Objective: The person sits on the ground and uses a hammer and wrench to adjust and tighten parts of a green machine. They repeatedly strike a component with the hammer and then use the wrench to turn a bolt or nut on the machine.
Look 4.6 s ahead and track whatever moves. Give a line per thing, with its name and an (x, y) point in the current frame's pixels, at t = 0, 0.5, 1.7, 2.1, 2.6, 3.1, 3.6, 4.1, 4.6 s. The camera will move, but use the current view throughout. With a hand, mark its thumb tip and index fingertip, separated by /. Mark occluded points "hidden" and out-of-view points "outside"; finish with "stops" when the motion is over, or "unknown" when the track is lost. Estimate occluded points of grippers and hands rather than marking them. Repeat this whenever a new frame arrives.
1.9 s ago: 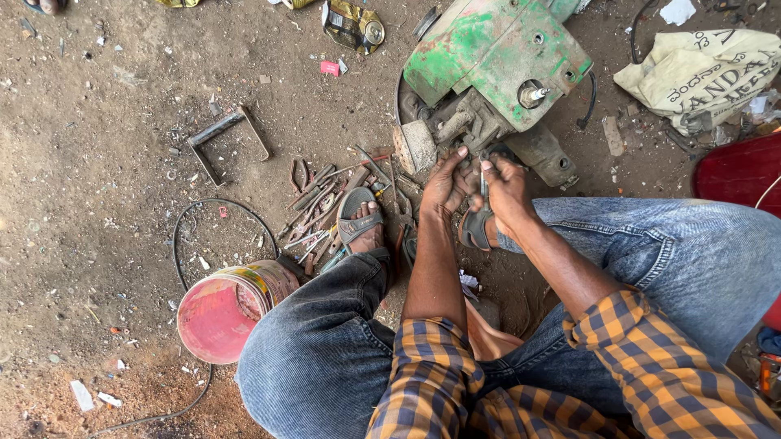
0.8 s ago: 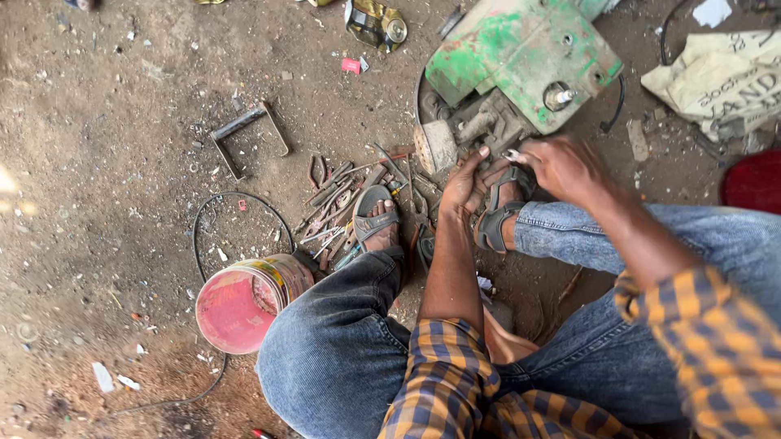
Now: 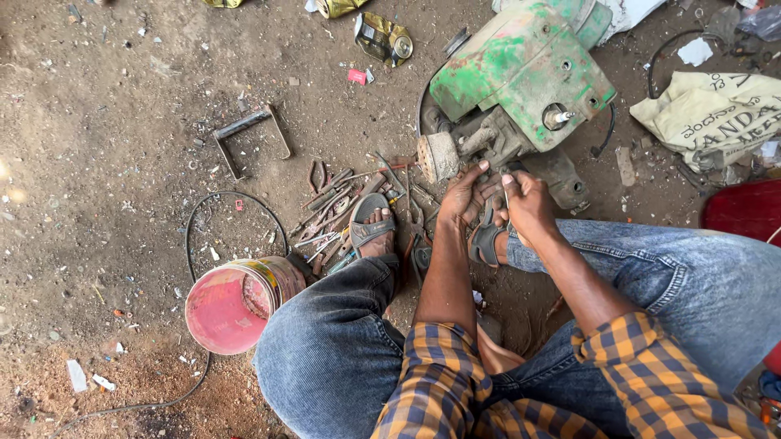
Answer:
small steel wrench: (506, 191) (520, 174) (513, 203) (505, 202) (502, 201) (529, 174) (523, 187) (520, 186) (522, 181)
left hand: (483, 166)/(483, 166) (483, 166)/(487, 166) (492, 167)/(490, 167) (493, 165)/(490, 167) (497, 165)/(498, 178) (492, 166)/(497, 164) stops
right hand: (503, 176)/(497, 185) (522, 173)/(515, 169) (508, 181)/(499, 193) (508, 180)/(498, 186) (510, 174)/(501, 183) (530, 174)/(525, 173) (519, 187)/(513, 192) (518, 179)/(511, 180) (522, 181)/(523, 177)

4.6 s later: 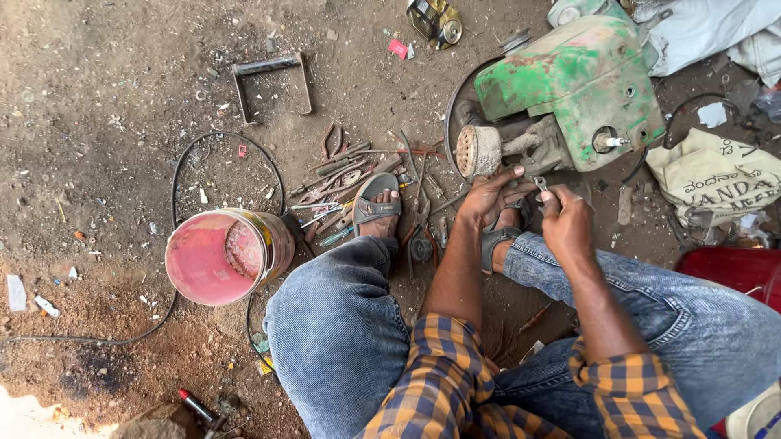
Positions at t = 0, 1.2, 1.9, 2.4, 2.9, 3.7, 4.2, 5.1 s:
small steel wrench: (544, 194) (530, 204) (544, 208) (525, 208) (547, 193) (554, 183) (537, 179) (539, 202)
right hand: (545, 194)/(545, 190) (535, 193)/(525, 198) (544, 203)/(536, 208) (529, 193)/(516, 198) (548, 196)/(543, 197) (568, 189)/(571, 186) (566, 185)/(567, 190) (542, 212)/(544, 198)

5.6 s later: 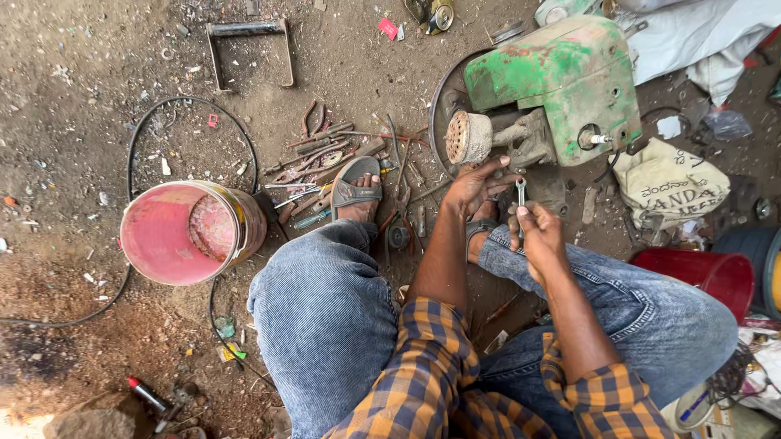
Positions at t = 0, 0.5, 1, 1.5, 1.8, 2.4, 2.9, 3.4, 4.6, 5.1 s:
small steel wrench: (521, 202) (514, 197) (512, 195) (546, 175) (543, 167) (529, 183) (518, 194) (553, 167) (546, 164) (553, 182)
right hand: (520, 209)/(512, 213) (511, 196)/(506, 201) (511, 192)/(503, 194) (568, 182)/(566, 173) (569, 169)/(568, 163) (513, 153)/(509, 153) (523, 229)/(510, 215) (578, 166)/(578, 155) (578, 169)/(558, 160) (541, 176)/(551, 170)

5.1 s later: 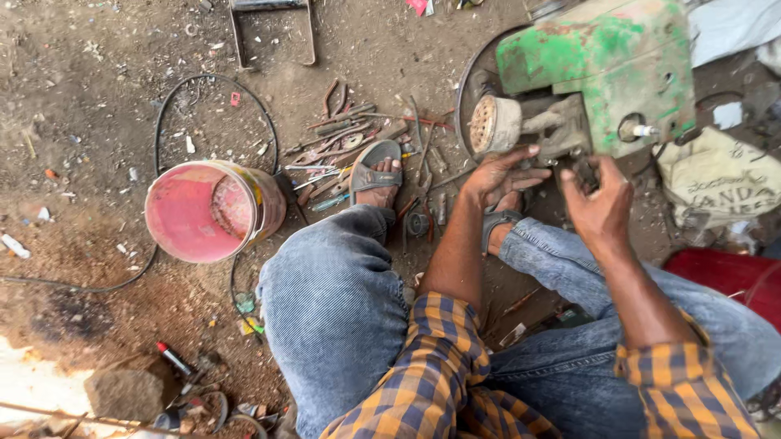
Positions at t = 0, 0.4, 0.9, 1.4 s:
small steel wrench: (582, 173) (560, 171) stops
left hand: (529, 148)/(535, 147) (510, 160)/(520, 159) (527, 167)/(529, 168) (527, 166)/(530, 162)
right hand: (568, 166)/(581, 160) (562, 171)/(561, 154) (553, 165)/(559, 161) (548, 164)/(554, 163)

